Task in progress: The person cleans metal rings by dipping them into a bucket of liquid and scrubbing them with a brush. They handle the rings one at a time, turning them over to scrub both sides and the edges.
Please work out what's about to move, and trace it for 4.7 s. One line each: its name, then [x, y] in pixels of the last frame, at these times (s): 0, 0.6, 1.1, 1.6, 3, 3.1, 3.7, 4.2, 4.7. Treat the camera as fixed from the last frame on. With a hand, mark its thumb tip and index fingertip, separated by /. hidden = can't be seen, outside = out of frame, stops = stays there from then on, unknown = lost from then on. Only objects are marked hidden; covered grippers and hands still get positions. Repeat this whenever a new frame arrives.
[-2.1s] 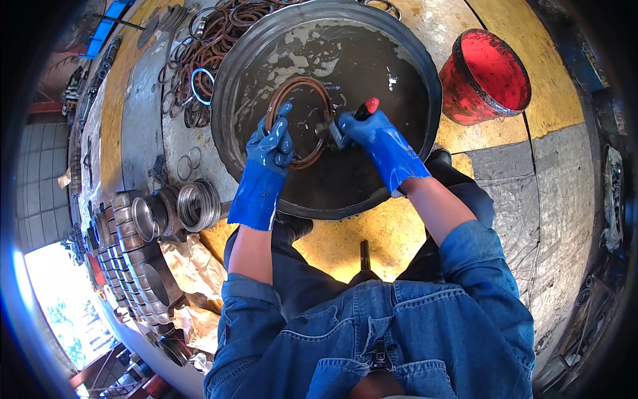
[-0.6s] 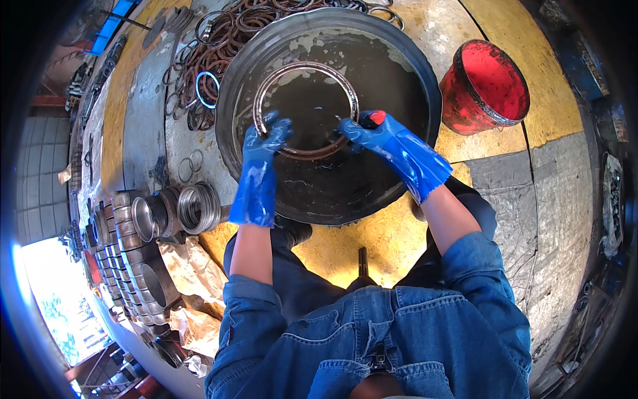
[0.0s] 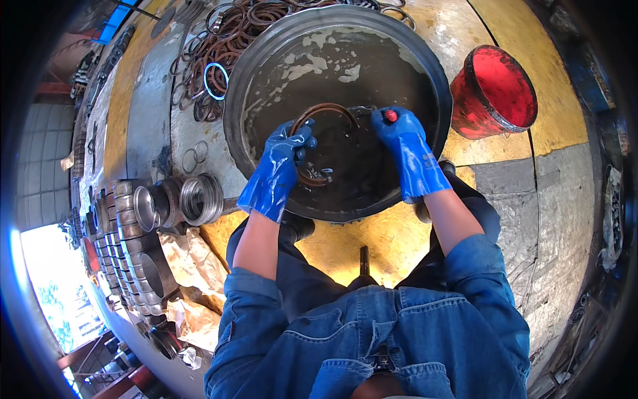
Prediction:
brown metal ring: [321, 144] [314, 133] [311, 127] [313, 126] [317, 118] [327, 132] [311, 136] [313, 126] [306, 120]
brush with red-tipped black handle: [377, 118] [368, 114] [361, 106] [345, 155] [371, 129] [365, 136] [350, 117] [365, 123] [364, 110]
left hand: [308, 132]/[310, 123] [299, 129]/[300, 117] [293, 124]/[297, 112] [299, 125]/[300, 112] [291, 123]/[276, 102] [304, 127]/[293, 100] [293, 125]/[297, 120] [296, 125]/[299, 113] [288, 122]/[293, 109]
right hand: [367, 115]/[370, 112] [361, 108]/[356, 111] [353, 108]/[350, 103] [339, 152]/[337, 153] [356, 130]/[360, 131] [361, 136]/[362, 130] [343, 124]/[340, 113] [358, 117]/[355, 122] [355, 112]/[349, 108]

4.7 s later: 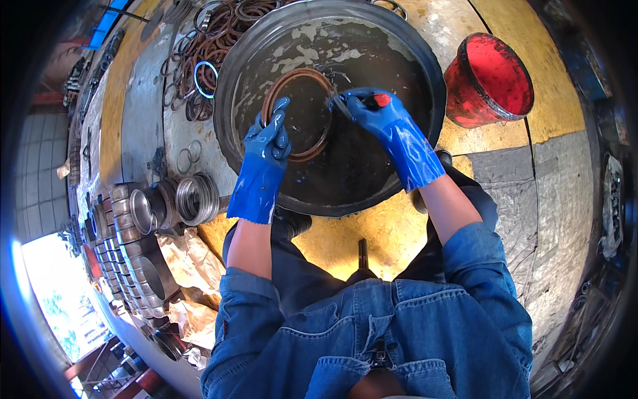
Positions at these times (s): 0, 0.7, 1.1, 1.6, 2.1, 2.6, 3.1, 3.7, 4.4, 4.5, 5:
brown metal ring: [298, 115] [320, 119] [319, 120] [290, 116] [304, 127] [308, 122] [291, 109] [292, 105] [332, 129] [313, 99] outside
brush with red-tipped black handle: [357, 103] [345, 118] [338, 141] [340, 131] [352, 110] [361, 94] [350, 139] [388, 102] [412, 77] [416, 75] [416, 74]
left hand: [279, 118]/[284, 104] [312, 124]/[313, 113] [310, 124]/[310, 112] [269, 115]/[275, 105] [283, 117]/[295, 110] [266, 105]/[295, 105] [257, 102]/[285, 96] [326, 139]/[321, 137] [340, 170]/[339, 170] [324, 138]/[323, 138] [296, 83]/[278, 70]
right hand: [347, 105]/[341, 101] [345, 119]/[339, 108] [331, 137]/[325, 139] [331, 130]/[323, 129] [351, 110]/[348, 101] [353, 94]/[349, 90] [345, 133]/[342, 136] [381, 97]/[379, 94] [400, 71]/[398, 66] [406, 67]/[402, 62] [416, 73]/[410, 71]

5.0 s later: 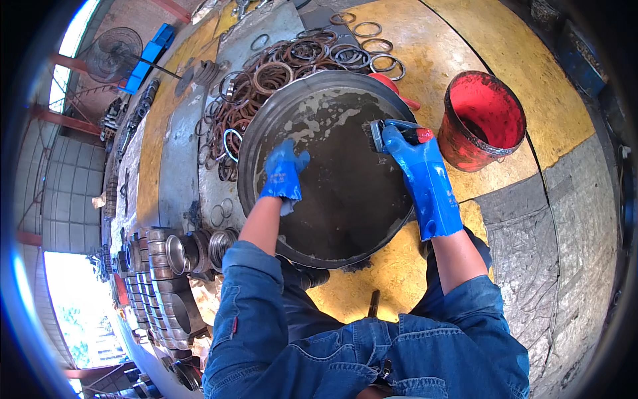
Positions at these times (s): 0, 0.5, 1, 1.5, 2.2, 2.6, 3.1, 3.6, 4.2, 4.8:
brush with red-tipped black handle: [398, 136] [401, 140] [398, 141] [393, 142] [383, 142] [368, 159] [352, 170] [336, 179] [369, 166] [335, 228]
black metal ring: hidden hidden hidden hidden hidden [322, 207] [326, 200] [336, 187] [330, 196] [322, 203]
left hand: [308, 152]/[294, 140] [329, 165]/[327, 166] [332, 183]/[330, 177] [308, 201]/[306, 199] [312, 200]/[310, 196] [302, 194]/[302, 194] [309, 201]/[310, 201] [325, 201]/[318, 190] [318, 191]/[319, 190] [310, 202]/[315, 188]
right hand: [396, 135]/[393, 133] [404, 160]/[402, 159] [402, 163]/[400, 163] [399, 164]/[397, 165] [375, 146]/[374, 151] [353, 157]/[353, 166] [342, 168]/[340, 172] [330, 174]/[330, 174] [361, 169]/[369, 168] [333, 224]/[317, 217]

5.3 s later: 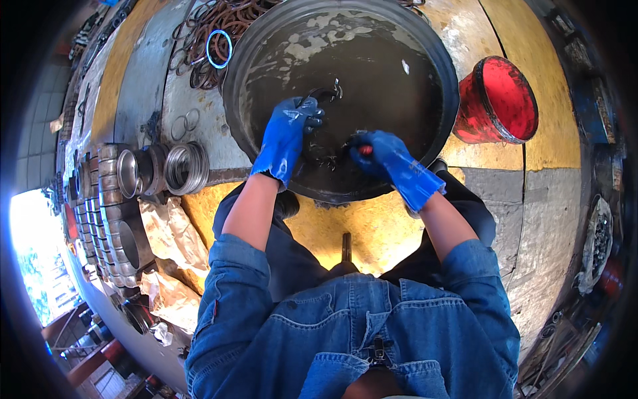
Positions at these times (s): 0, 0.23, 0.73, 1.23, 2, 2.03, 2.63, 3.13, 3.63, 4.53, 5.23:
brush with red-tipped black handle: [357, 150] [380, 95] [387, 105] [355, 119] [350, 110] [353, 107] [359, 104] [347, 132] [360, 117] [365, 114] [340, 128]
black metal ring: [322, 125] [340, 123] [317, 93] [313, 98] [326, 114] [327, 113] [324, 110] [323, 97] [322, 83] [316, 106] [327, 101]
left hand: [313, 102]/[316, 104] [319, 107]/[318, 106] [274, 91]/[281, 84] [282, 85]/[289, 84] [315, 102]/[317, 100] [314, 103]/[318, 99] [316, 96]/[317, 96] [308, 89]/[313, 87] [285, 87]/[290, 83] [305, 89]/[306, 88] [310, 91]/[315, 86]
right hand: [356, 154]/[355, 150] [370, 93]/[366, 94] [386, 92]/[384, 93] [347, 119]/[342, 114] [352, 115]/[348, 100] [351, 114]/[350, 102] [353, 101]/[350, 93] [339, 122]/[338, 130] [359, 104]/[353, 111] [361, 119]/[358, 109] [338, 119]/[332, 121]

